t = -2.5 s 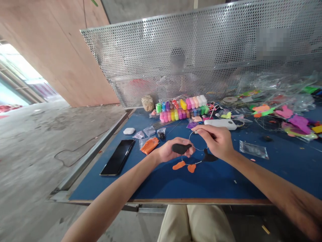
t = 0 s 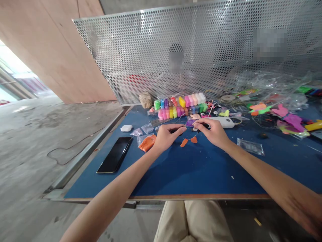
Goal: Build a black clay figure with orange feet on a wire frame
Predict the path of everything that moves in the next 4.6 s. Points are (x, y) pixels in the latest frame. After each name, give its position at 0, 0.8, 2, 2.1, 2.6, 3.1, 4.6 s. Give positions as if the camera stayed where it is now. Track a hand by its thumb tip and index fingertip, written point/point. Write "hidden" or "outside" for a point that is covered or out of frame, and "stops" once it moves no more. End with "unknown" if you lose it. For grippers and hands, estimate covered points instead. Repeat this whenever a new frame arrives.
right hand: (195, 125)/(193, 126) (195, 127)/(194, 125) (197, 125)/(194, 125) (196, 127)/(193, 126) (198, 125)/(193, 125) (198, 125)/(194, 126) (200, 135)/(197, 132)

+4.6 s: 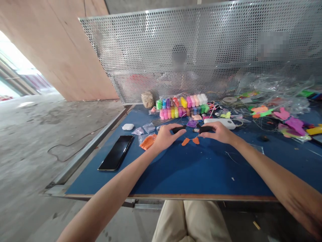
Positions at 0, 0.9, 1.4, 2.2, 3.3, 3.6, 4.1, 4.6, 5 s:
wire figure with black clay wings and orange feet: (191, 133) (191, 132) (195, 137) (193, 140) (195, 138) (195, 138) (195, 138) (195, 138) (195, 141)
small black clay lump: hidden hidden hidden hidden hidden (173, 128) (168, 132) (170, 130) (172, 129)
left hand: (186, 131)/(185, 129) (185, 132)/(181, 124) (184, 134)/(180, 121) (193, 146)/(193, 143) (174, 123)/(176, 128) (178, 129)/(179, 128) (173, 134)/(176, 128) (182, 133)/(185, 132) (193, 138)/(193, 146)
right hand: (201, 136)/(198, 133) (201, 131)/(197, 120) (200, 129)/(204, 135) (191, 143)/(183, 139) (243, 103)/(240, 97) (210, 120)/(206, 120) (204, 124)/(202, 129) (202, 127)/(199, 123) (190, 142)/(187, 127)

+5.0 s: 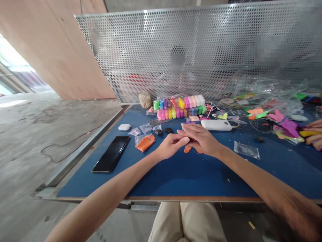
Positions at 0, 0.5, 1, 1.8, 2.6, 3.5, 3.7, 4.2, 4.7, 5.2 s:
left hand: (190, 140)/(190, 147) (190, 141)/(189, 142) (182, 131)/(186, 128) (188, 136)/(193, 135) (179, 139)/(178, 149) (183, 142)/(184, 143) (184, 142)/(188, 140) stops
right hand: (187, 143)/(183, 129) (188, 142)/(180, 135) (197, 126)/(194, 125) (190, 139)/(187, 139) (202, 123)/(197, 125) (196, 141)/(194, 144) (196, 139)/(192, 142) (196, 139)/(194, 138) (196, 141)/(195, 143) (196, 143)/(194, 144)

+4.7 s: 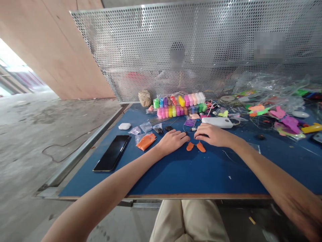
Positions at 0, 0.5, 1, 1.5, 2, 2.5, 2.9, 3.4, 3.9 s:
left hand: (185, 141)/(187, 140) (186, 141)/(187, 140) (186, 141)/(187, 140) (186, 141)/(187, 140) (186, 141)/(186, 140) (185, 141)/(186, 140) (185, 141)/(187, 140) (197, 155)/(197, 144) (194, 153)/(197, 146)
right hand: (196, 139)/(196, 141) (196, 141)/(194, 142) (196, 144)/(196, 146) (198, 141)/(196, 143) (194, 141)/(194, 142) (195, 144)/(197, 146) (194, 141)/(198, 143) (200, 151)/(200, 142) (200, 153)/(200, 143)

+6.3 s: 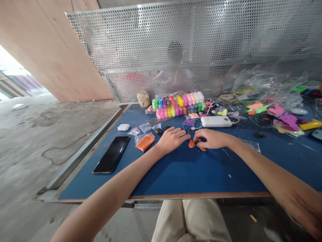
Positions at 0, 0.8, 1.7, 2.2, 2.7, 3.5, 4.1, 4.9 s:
left hand: (187, 138)/(189, 137) (187, 139)/(190, 138) (187, 139)/(189, 138) (187, 140)/(189, 140) (191, 140)/(195, 133) (192, 138)/(194, 135) (168, 119)/(169, 127) (182, 135)/(174, 146)
right hand: (200, 145)/(198, 146) (197, 146)/(197, 146) (196, 144)/(196, 145) (200, 143)/(197, 147) (195, 140)/(189, 128) (190, 139)/(186, 135) (213, 111)/(207, 108) (206, 121)/(196, 114)

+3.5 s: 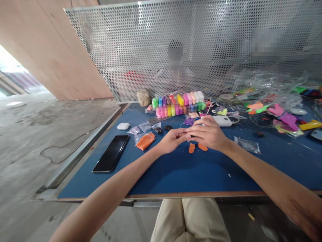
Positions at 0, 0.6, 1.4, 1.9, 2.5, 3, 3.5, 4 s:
wire figure with black clay wings and orange feet: (195, 141) (193, 138) (193, 138) (193, 138) (194, 139) (185, 144) stops
left hand: (191, 138)/(194, 134) (168, 118)/(169, 126) (181, 135)/(174, 145) (181, 137)/(185, 138) (185, 141)/(187, 141) (178, 147)/(179, 148) (187, 153)/(187, 154) (186, 154)/(183, 156)
right hand: (190, 138)/(185, 134) (213, 111)/(207, 107) (205, 120)/(196, 114) (211, 116)/(202, 113) (205, 132)/(196, 131) (201, 135)/(194, 132) (194, 148)/(188, 147) (195, 147)/(189, 149)

